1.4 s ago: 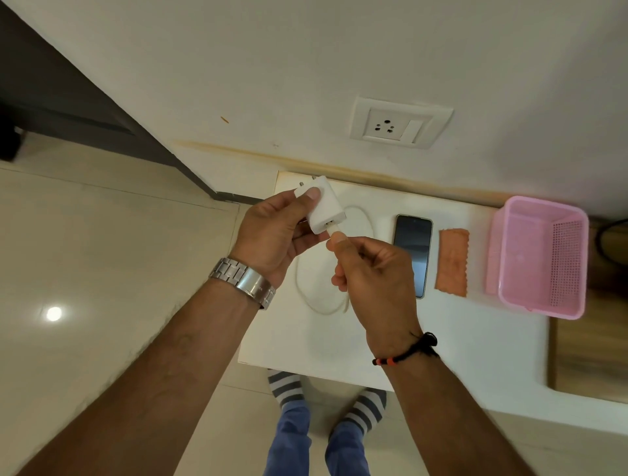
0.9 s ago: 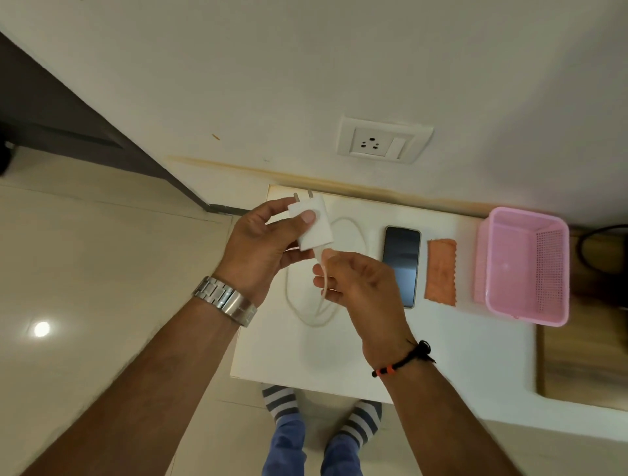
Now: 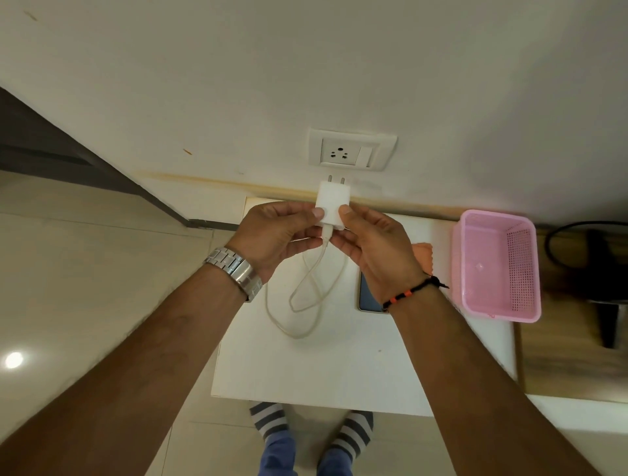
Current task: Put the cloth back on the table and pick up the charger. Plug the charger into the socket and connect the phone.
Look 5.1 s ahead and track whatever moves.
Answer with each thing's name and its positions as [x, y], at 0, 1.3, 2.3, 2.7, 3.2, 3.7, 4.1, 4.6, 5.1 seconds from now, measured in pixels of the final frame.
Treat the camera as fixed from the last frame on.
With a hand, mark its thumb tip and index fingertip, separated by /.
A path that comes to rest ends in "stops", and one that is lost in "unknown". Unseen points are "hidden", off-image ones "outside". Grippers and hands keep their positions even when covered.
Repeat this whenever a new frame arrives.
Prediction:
white charger adapter: [333, 203] [337, 174] stops
white charging cable: [292, 336] [297, 335] [322, 334] [324, 287] [282, 333] [315, 295] [270, 289] [250, 297] [264, 313]
left hand: [320, 216]/[318, 213] [326, 172]/[325, 185] [261, 239]/[259, 247] [273, 250]/[271, 223] [277, 246]/[256, 283] [313, 262]/[298, 290] [284, 298]/[265, 330] [310, 350]/[305, 362] [348, 275]/[348, 266]
right hand: [344, 212]/[337, 207] [347, 171]/[342, 177] [480, 438]/[482, 462] [362, 317]/[363, 349] [313, 268]/[315, 292] [321, 270]/[333, 297] [370, 253]/[354, 245] [366, 271]/[349, 276] [410, 277]/[395, 270]

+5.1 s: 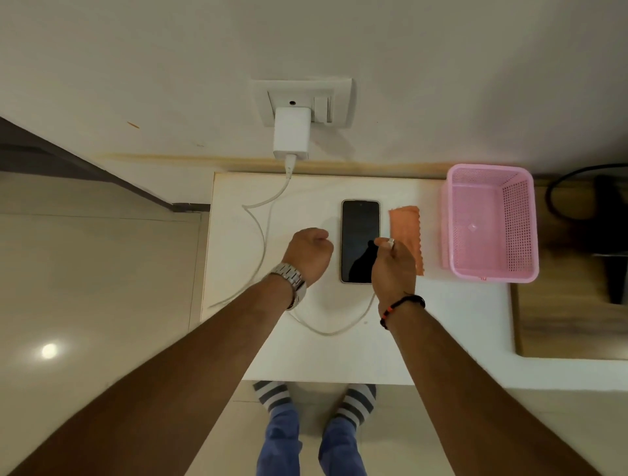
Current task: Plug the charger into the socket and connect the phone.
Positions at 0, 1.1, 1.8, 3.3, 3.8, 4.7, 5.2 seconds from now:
white charging cable: [240, 292] [288, 319] [295, 325] [265, 332] stops
black smartphone: [360, 241] [304, 222] [299, 217] [301, 240] [309, 245] [302, 241] [297, 243]
left hand: [325, 246]/[326, 238] [301, 217]/[304, 226] [295, 212]/[298, 219] [298, 231]/[302, 239] [286, 249]/[298, 243] [290, 246]/[282, 238] [242, 215]/[251, 223]
right hand: [391, 244]/[376, 238] [328, 267]/[326, 260] [318, 262]/[317, 260] [339, 263]/[337, 258] [333, 253]/[335, 241] [321, 246]/[325, 238] [317, 215]/[317, 214]

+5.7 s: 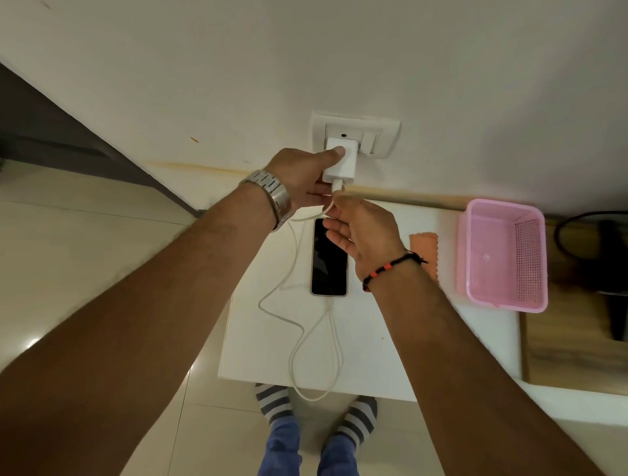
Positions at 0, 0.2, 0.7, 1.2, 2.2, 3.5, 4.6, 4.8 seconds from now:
white charging cable: [299, 326] [301, 325] [313, 319] [321, 307] [321, 307] [237, 275] [228, 253] [241, 244]
left hand: [344, 153]/[336, 170] [345, 155]/[337, 169] [345, 155]/[338, 171] [273, 192]/[280, 205] [272, 256]/[276, 263] [221, 198]/[226, 197] [208, 212]/[216, 212] [229, 200]/[226, 196]
right hand: [334, 195]/[329, 203] [333, 198]/[327, 204] [335, 197]/[329, 204] [380, 180]/[368, 168] [382, 228]/[373, 224] [331, 221]/[327, 220] [315, 189]/[313, 190] [308, 197]/[312, 193]

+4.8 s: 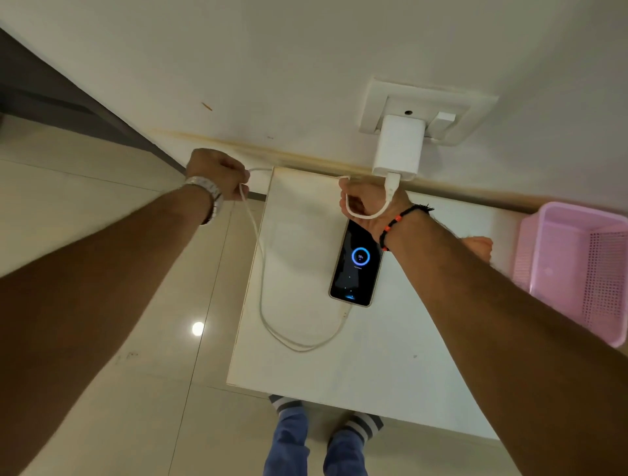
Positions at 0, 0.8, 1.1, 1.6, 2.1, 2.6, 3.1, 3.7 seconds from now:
white charging cable: [259, 238] [265, 236] [275, 245] stops
orange cloth: [479, 248] [479, 248] [479, 248] [479, 248] [479, 248] [479, 248] [479, 274] [489, 277]
left hand: [246, 183]/[244, 178] [254, 192]/[241, 176] [324, 324]/[310, 318] [336, 342]/[327, 345] [342, 345]/[329, 345] [408, 290]/[396, 293] [470, 247]/[468, 227] [486, 250]/[491, 246]
right hand: [342, 186]/[347, 182] [360, 201]/[355, 201] [392, 256]/[388, 251] [389, 265]/[379, 258] [390, 269]/[382, 251] [454, 291]/[450, 276] [483, 307]/[492, 303] [487, 304]/[493, 303]

